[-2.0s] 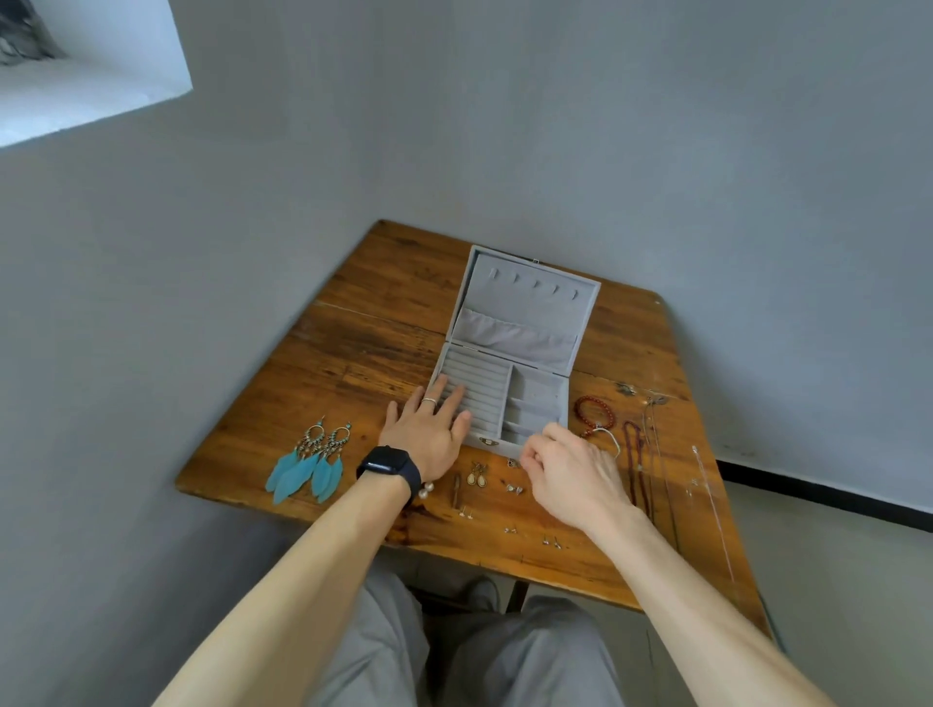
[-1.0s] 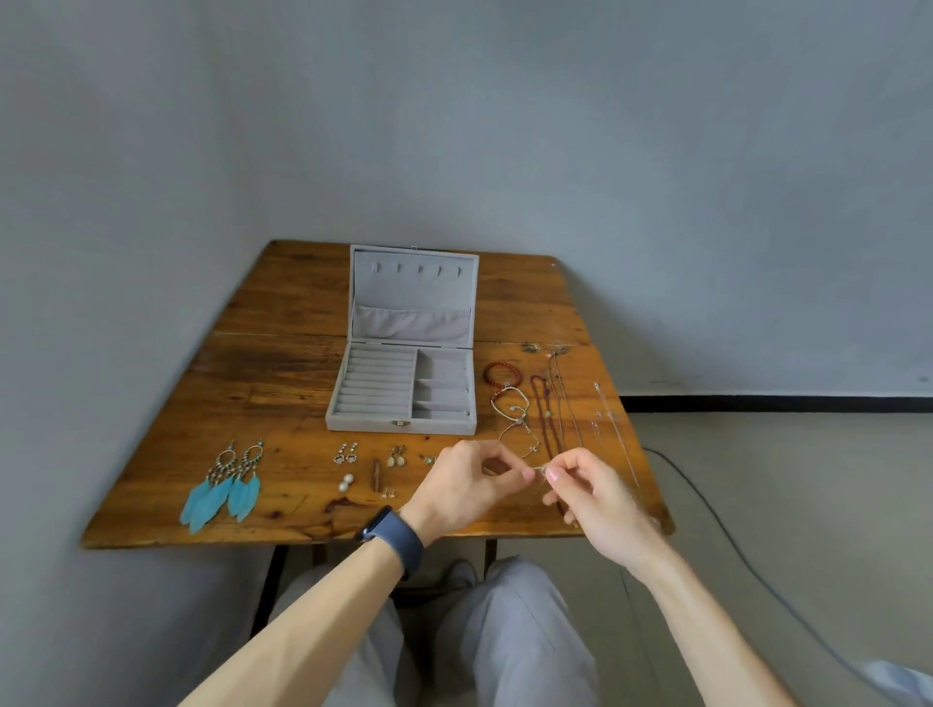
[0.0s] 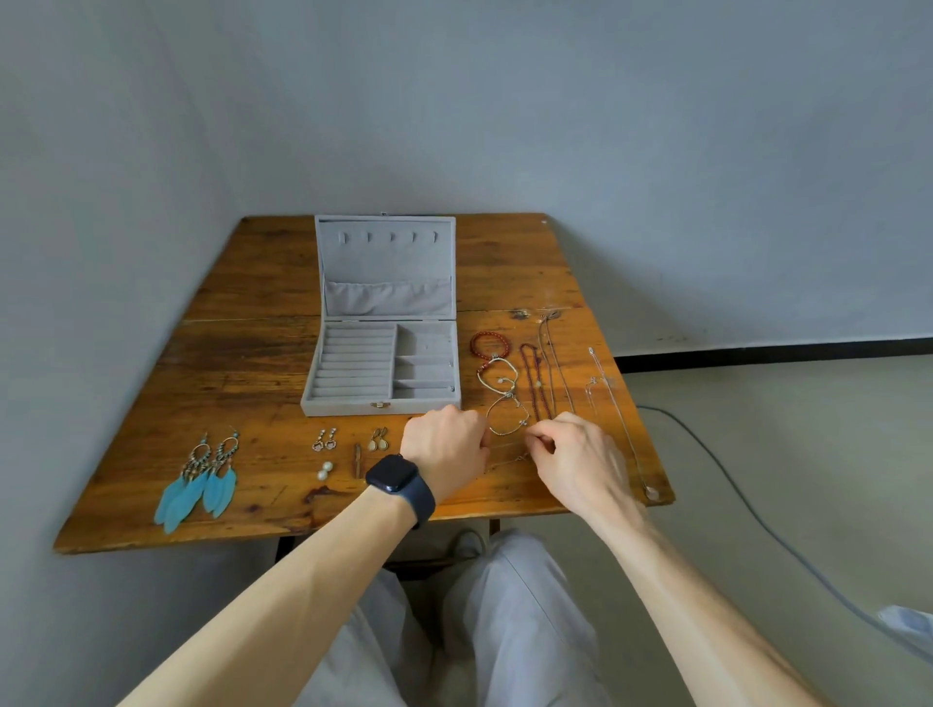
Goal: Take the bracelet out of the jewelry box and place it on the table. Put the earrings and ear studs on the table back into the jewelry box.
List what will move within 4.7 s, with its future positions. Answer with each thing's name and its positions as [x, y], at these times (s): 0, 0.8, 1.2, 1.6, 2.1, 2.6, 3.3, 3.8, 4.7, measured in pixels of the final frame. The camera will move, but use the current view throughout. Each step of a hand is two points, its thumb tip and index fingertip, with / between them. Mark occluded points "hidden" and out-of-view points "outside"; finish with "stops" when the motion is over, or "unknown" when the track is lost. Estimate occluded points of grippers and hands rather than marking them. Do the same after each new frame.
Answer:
turquoise feather earring: [182, 488] [182, 488] [182, 488] [182, 488] [182, 488] [182, 488] [182, 488] [183, 496] [242, 495]
turquoise feather earring: [220, 481] [220, 481] [220, 481] [220, 481] [220, 481] [220, 481] [220, 481] [231, 476] [312, 485]
left hand: [486, 434]/[479, 434] [480, 407]/[496, 402] [489, 457]/[509, 445] [489, 465]/[502, 453] [482, 459]/[488, 442] [398, 455]/[406, 428] [190, 431]/[180, 418] [203, 424]/[204, 422] [283, 409]/[302, 399]
right hand: [531, 432]/[526, 431] [534, 430]/[523, 419] [542, 475]/[523, 458] [537, 483]/[527, 463] [537, 497]/[533, 474] [506, 494]/[501, 464] [244, 428]/[249, 412] [223, 423]/[232, 423] [299, 405]/[293, 399]

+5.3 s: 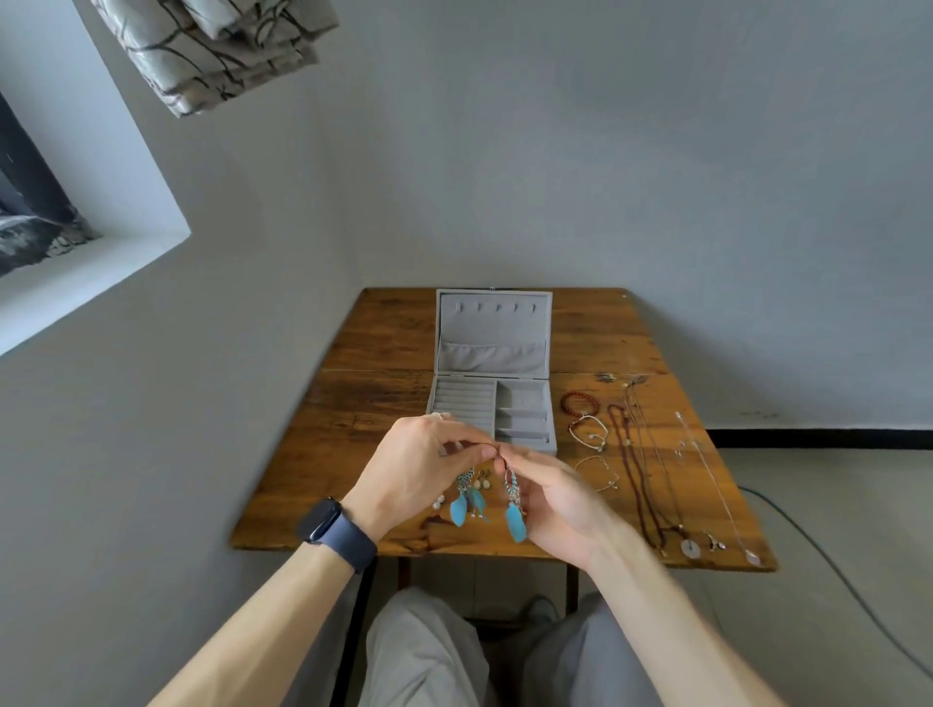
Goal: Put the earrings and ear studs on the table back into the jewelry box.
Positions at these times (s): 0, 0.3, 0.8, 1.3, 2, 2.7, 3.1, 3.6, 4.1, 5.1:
turquoise feather earring: [465, 499] [455, 504] [458, 477] [426, 377] [425, 348] [431, 346] [430, 346] [432, 345] [432, 343] [509, 463]
turquoise feather earring: [515, 510] [519, 516] [503, 481] [477, 390] [461, 340] [458, 337] [474, 323] [461, 329] stops
left hand: [492, 450]/[498, 440] [486, 448]/[488, 451] [471, 415]/[469, 424] [443, 341]/[441, 334] [440, 321]/[438, 319] [436, 318]/[437, 318] [435, 318]/[436, 310] [437, 316]/[438, 307] [438, 318]/[432, 308] [505, 397]/[505, 401]
right hand: [495, 450]/[480, 457] [491, 464]/[484, 466] [480, 427]/[473, 436] [462, 349]/[457, 360] [451, 311]/[445, 317] [452, 319]/[457, 326] [488, 329]/[489, 329] [479, 345]/[473, 338] [471, 355]/[467, 342] [513, 428]/[505, 432]

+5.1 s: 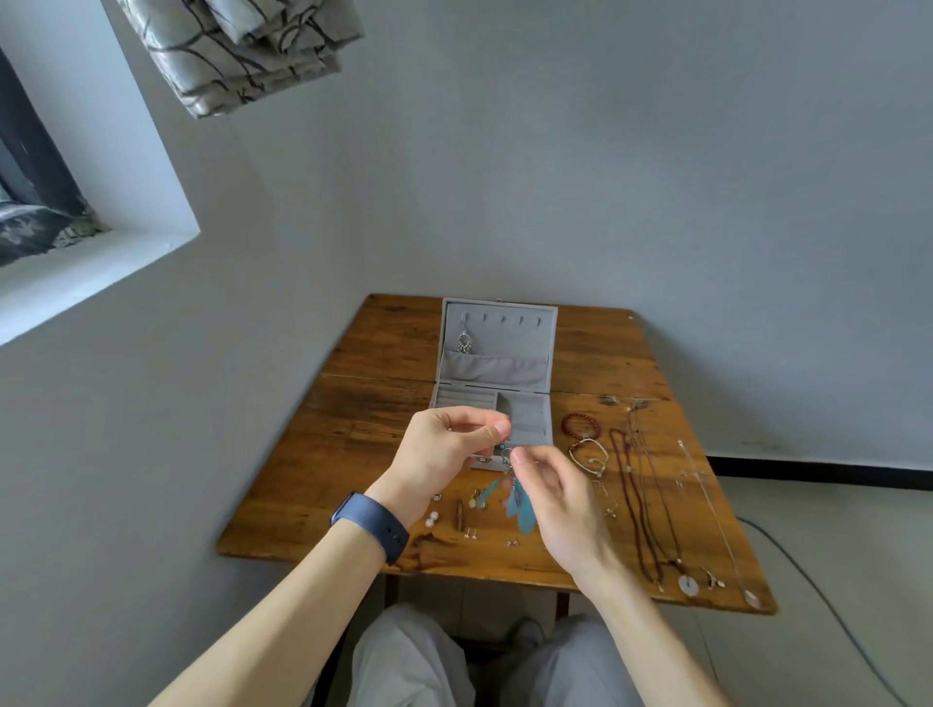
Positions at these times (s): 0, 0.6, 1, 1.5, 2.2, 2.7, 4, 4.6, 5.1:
turquoise feather earring: [510, 490] [507, 484] [490, 447] [480, 382] [463, 342] [462, 341] [470, 345] [470, 342] [463, 342]
left hand: [510, 420]/[509, 424] [504, 419]/[505, 421] [491, 387]/[493, 386] [467, 336]/[469, 333] [453, 341]/[439, 322] stops
right hand: [516, 452]/[507, 455] [509, 439]/[502, 437] [489, 403]/[479, 409] [479, 354]/[475, 358] [466, 313]/[464, 323] [472, 312]/[468, 316] [483, 347]/[479, 342] [485, 350]/[485, 346] [482, 375]/[479, 358]

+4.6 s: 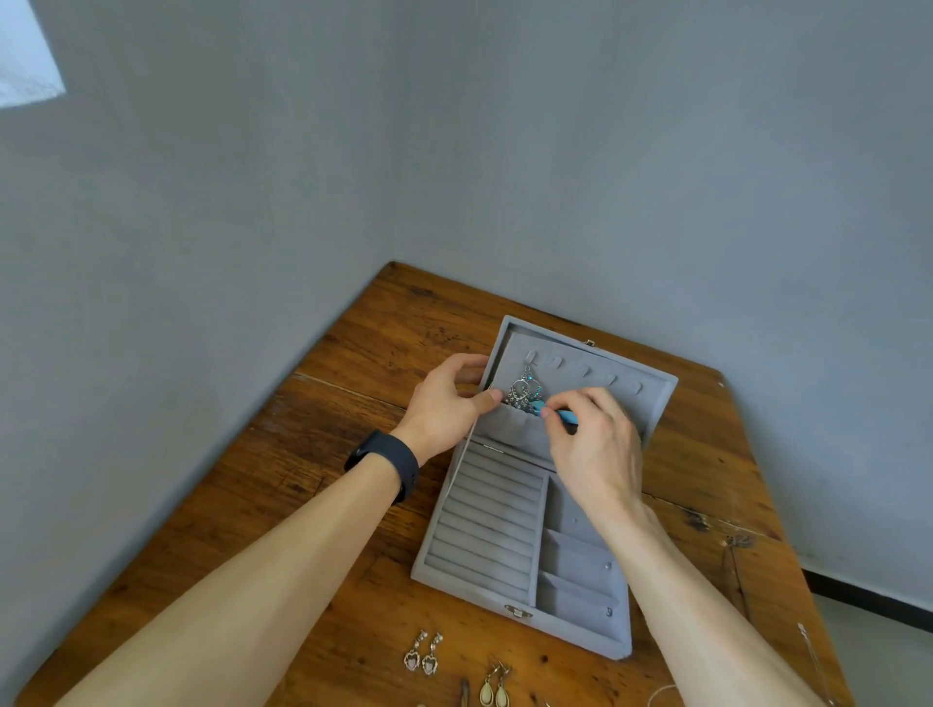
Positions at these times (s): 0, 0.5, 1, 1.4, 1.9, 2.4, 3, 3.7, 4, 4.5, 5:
small silver drop earring: [432, 657] [432, 657] [432, 657] [432, 657] [432, 657] [426, 652] [452, 665] outside outside [548, 570] [534, 500]
small silver drop earring: [413, 653] [413, 653] [413, 653] [413, 653] [413, 653] [413, 653] [413, 653] [418, 645] [441, 653] [493, 552] [501, 574]
left hand: [498, 389]/[487, 353] [500, 389]/[486, 355] [480, 475]/[465, 420] [406, 649]/[414, 575] [382, 683]/[390, 598] [379, 679]/[389, 596] [382, 680]/[389, 597] [428, 634]/[428, 632] [449, 624]/[450, 618] [496, 531]/[500, 524] [499, 554]/[505, 544]
right hand: [550, 414]/[552, 407] [536, 451]/[535, 419] [546, 537]/[540, 498] outside [468, 693]/[467, 652] [439, 645]/[434, 613] [471, 666]/[464, 652] outside outside [562, 562]/[549, 550] [544, 485]/[534, 482]

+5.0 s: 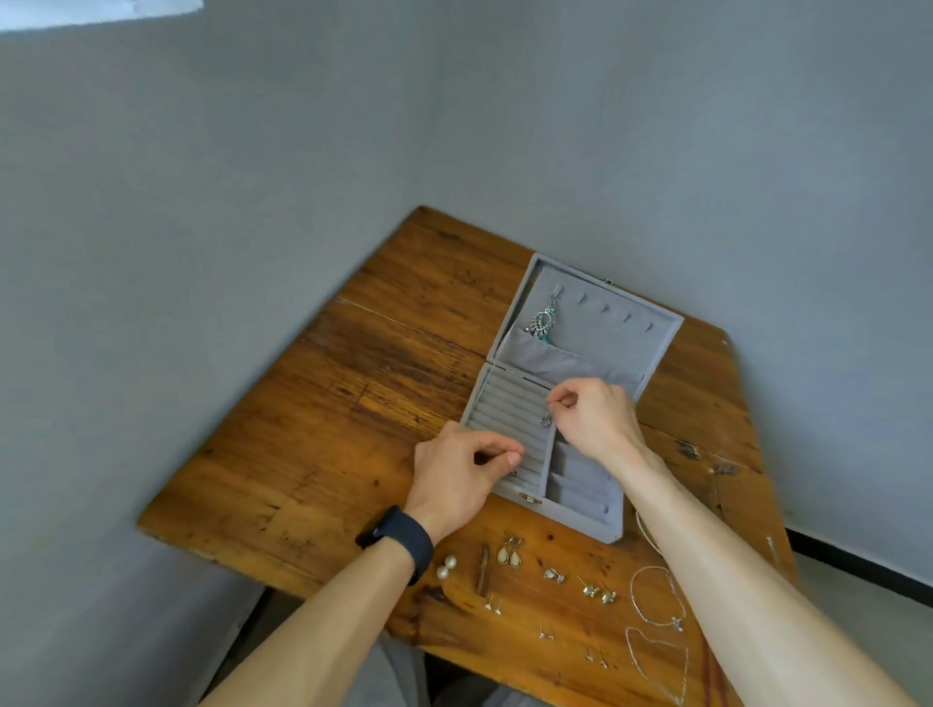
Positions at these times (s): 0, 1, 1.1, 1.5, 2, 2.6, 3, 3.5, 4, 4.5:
small silver drop earring: [518, 466] [508, 460] [511, 445] [539, 417] stops
cream teardrop earring: [515, 554] [515, 554] [515, 554] [515, 554] [515, 554] [515, 554] [515, 554] [515, 554] [516, 555] [633, 647]
left hand: [517, 449]/[522, 442] [513, 442]/[514, 435] [514, 431]/[515, 425] [549, 405]/[548, 405] [545, 396]/[545, 397] [543, 393]/[544, 398] [524, 406]/[543, 390] [511, 519]/[523, 475] [507, 534]/[516, 496] [516, 531]/[516, 522]
right hand: [556, 403]/[548, 402] [574, 429]/[569, 415] [576, 466]/[580, 451] [581, 480]/[588, 454] [582, 482]/[591, 449] [582, 481]/[590, 449] [580, 481]/[591, 446] [541, 541]/[537, 517] [529, 546]/[526, 540] [646, 652]/[648, 654]

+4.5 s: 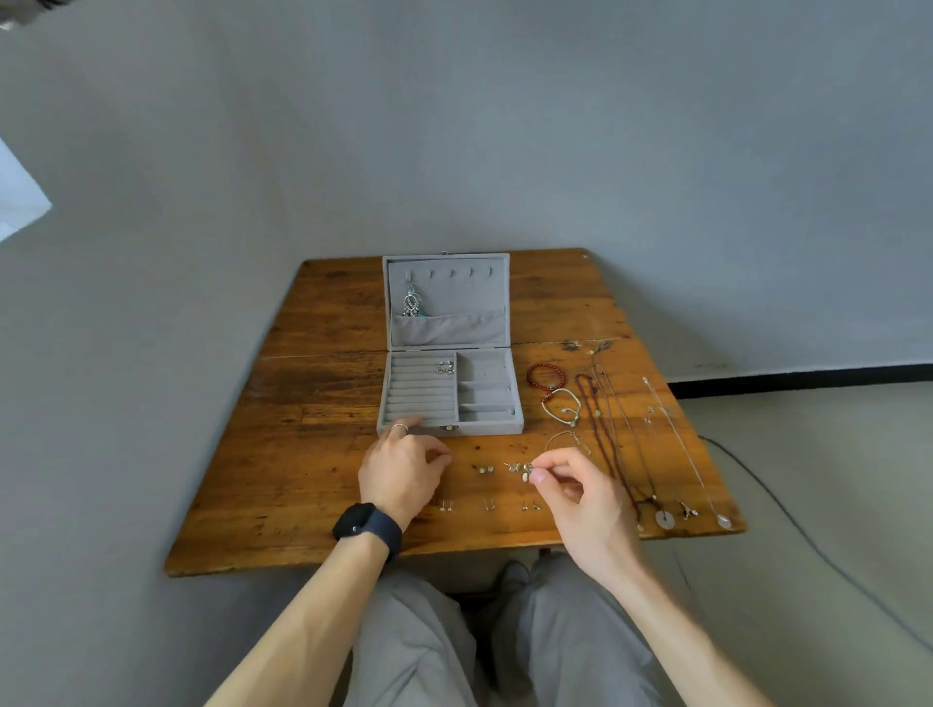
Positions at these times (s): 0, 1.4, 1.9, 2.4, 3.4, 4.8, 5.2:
cream teardrop earring: [526, 475] [409, 378] [408, 370] [406, 367] hidden hidden [412, 366]
cream teardrop earring: [443, 465] [368, 418] [372, 420] [372, 421] [409, 380] [410, 366] [404, 368]
left hand: [447, 452]/[447, 448] [361, 405]/[363, 398] [364, 407]/[365, 400] [365, 408]/[367, 402] [408, 368]/[409, 364] [411, 356]/[408, 357] [396, 392]/[395, 369]
right hand: [537, 475]/[533, 473] [408, 365]/[404, 365] [401, 359]/[400, 361] [407, 350]/[404, 349] [473, 389]/[488, 375] [471, 391]/[485, 375] [472, 401]/[481, 374]

